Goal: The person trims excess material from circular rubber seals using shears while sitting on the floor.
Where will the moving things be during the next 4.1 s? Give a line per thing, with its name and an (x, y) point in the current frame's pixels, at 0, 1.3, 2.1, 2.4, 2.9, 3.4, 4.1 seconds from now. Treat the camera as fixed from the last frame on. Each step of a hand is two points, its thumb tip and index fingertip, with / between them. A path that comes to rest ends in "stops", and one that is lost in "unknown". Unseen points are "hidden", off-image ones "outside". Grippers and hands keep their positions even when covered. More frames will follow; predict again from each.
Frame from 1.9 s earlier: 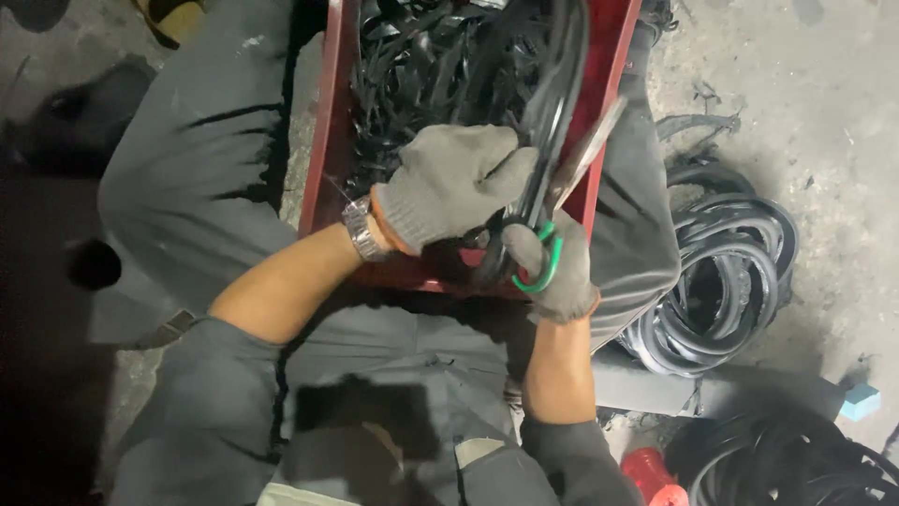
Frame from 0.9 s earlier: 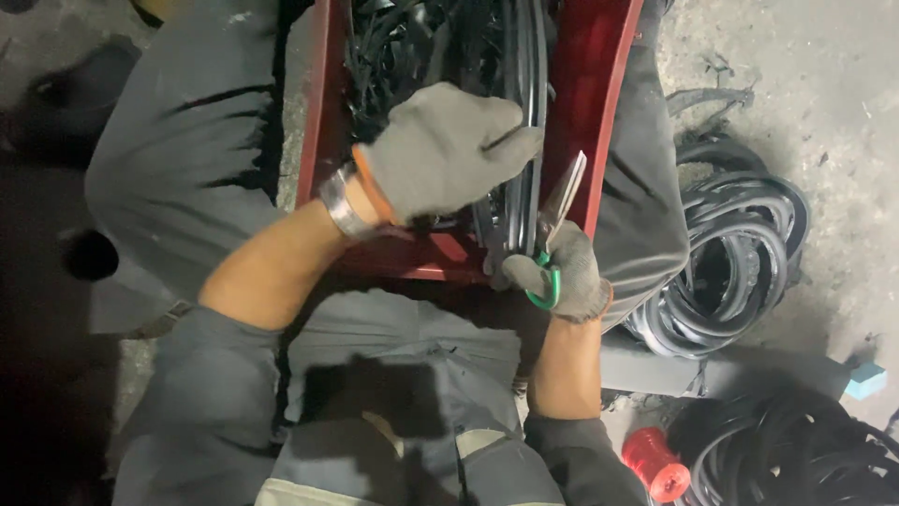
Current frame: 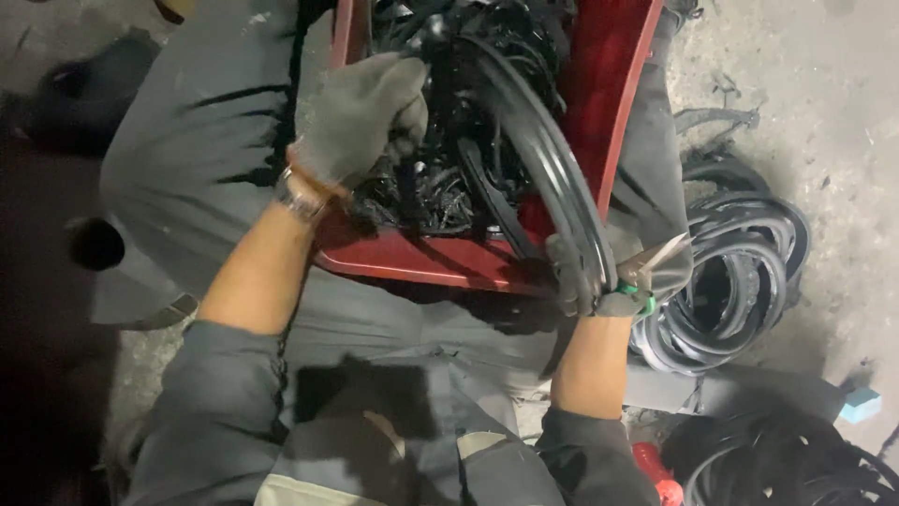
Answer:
green-handled shears: (639, 278) (646, 300) (685, 255) (644, 228) (667, 240) (644, 245) (603, 233)
black rubber seal ring: (531, 162) (541, 156) (583, 134) (536, 130) (542, 147) stops
left hand: (409, 80)/(402, 108) outside unknown
right hand: (616, 205)/(622, 161) (621, 229)/(627, 179) (639, 232)/(635, 179) (611, 257)/(644, 199) (628, 255)/(641, 220) (612, 261)/(612, 226) (556, 258)/(557, 235)

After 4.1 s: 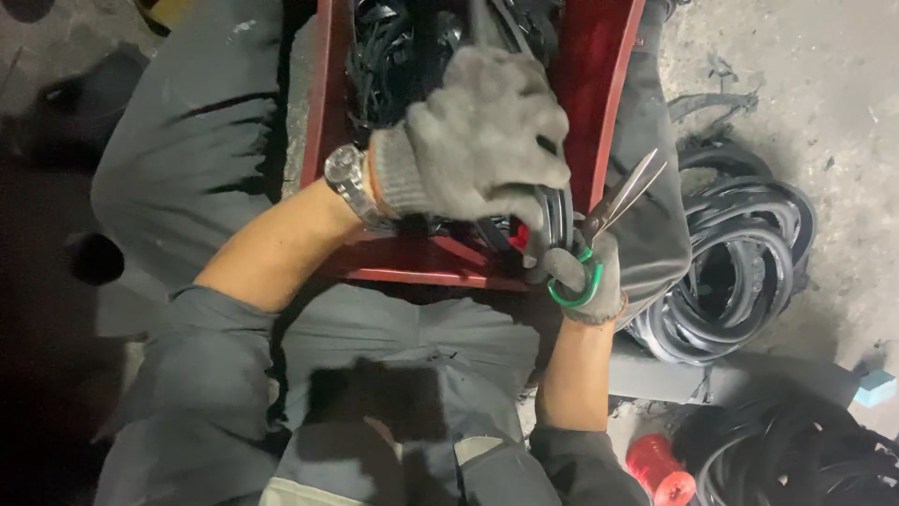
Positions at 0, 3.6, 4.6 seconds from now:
green-handled shears: (593, 231) (675, 284) (645, 280)
black rubber seal ring: (527, 141) (544, 181) (539, 137)
left hand: (531, 222)/(545, 181) (441, 16)/(418, 15) (467, 29)/(464, 11)
right hand: (548, 257)/(549, 234) (637, 300)/(631, 268) (588, 279)/(596, 238)

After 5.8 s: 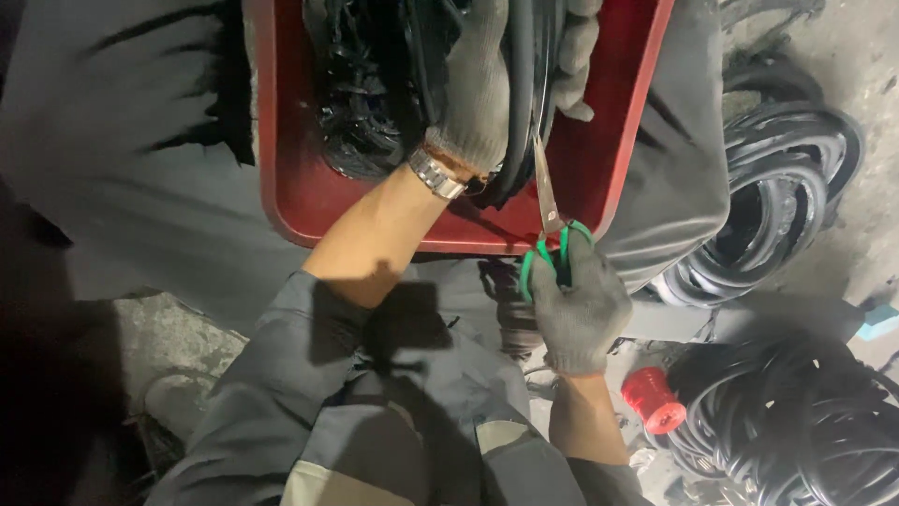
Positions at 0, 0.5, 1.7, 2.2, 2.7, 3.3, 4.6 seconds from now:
green-handled shears: (551, 219) (542, 217) (539, 199) (546, 185) (557, 196) (548, 187) (556, 153)
left hand: outside/(579, 18) outside/(543, 31) (475, 3)/(516, 30) (492, 22)/(524, 35) (489, 16)/(550, 34) (492, 26)/(532, 39) (517, 41)/(552, 70)
right hand: (537, 254)/(570, 226) (530, 246)/(558, 225) (521, 229)/(554, 208) (525, 217)/(566, 194) (542, 228)/(571, 205) (528, 221)/(567, 199) (537, 197)/(577, 177)

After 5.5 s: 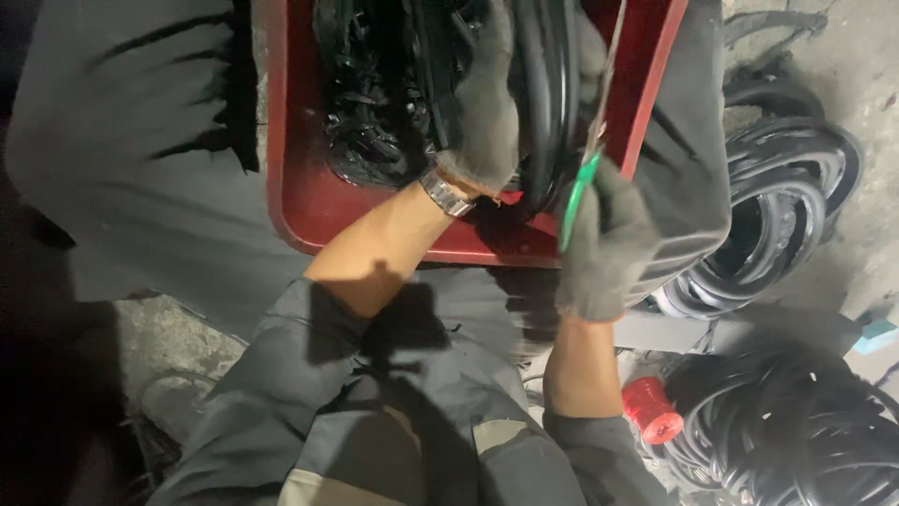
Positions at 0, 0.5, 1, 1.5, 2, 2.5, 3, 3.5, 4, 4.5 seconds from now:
green-handled shears: (594, 141) (593, 208) (532, 185) (529, 177) (531, 169) (534, 158) (537, 146) (537, 136) (603, 177) (544, 196)
black rubber seal ring: (534, 87) (576, 66) (520, 48) (516, 61) (516, 61) (515, 59) (517, 58) (517, 61) (514, 65) (530, 66)
left hand: (497, 5)/(574, 27) outside outside/(540, 7) outside/(536, 1) outside/(533, 14) outside/(549, 23) outside/(545, 20) outside/(554, 13) outside/(547, 4) outside/(596, 26)
right hand: (585, 183)/(594, 156) (574, 249)/(577, 216) (514, 223)/(551, 200) (510, 210)/(543, 201) (511, 203)/(550, 185) (510, 196)/(546, 179) (516, 186)/(555, 163) (513, 181)/(550, 162) (616, 195)/(557, 190) (534, 224)/(549, 203)

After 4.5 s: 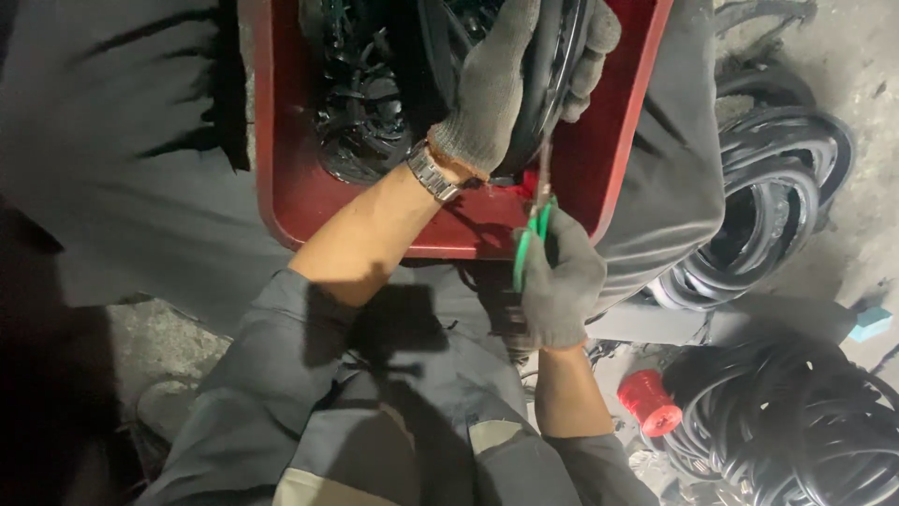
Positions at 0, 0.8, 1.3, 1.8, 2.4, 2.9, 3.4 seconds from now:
green-handled shears: (541, 201) (539, 194) (537, 182) (544, 173) (548, 167) (556, 153) (572, 127)
left hand: outside/(597, 34) outside/(584, 30) (513, 1)/(558, 31) (516, 6)/(574, 36) (516, 8)/(583, 36) outside/(593, 43) (543, 9)/(600, 65)
right hand: (531, 228)/(546, 208) (519, 227)/(557, 206) (513, 210)/(549, 194) (520, 204)/(557, 189) (521, 199)/(559, 180) (528, 190)/(565, 174) (539, 171)/(576, 159)

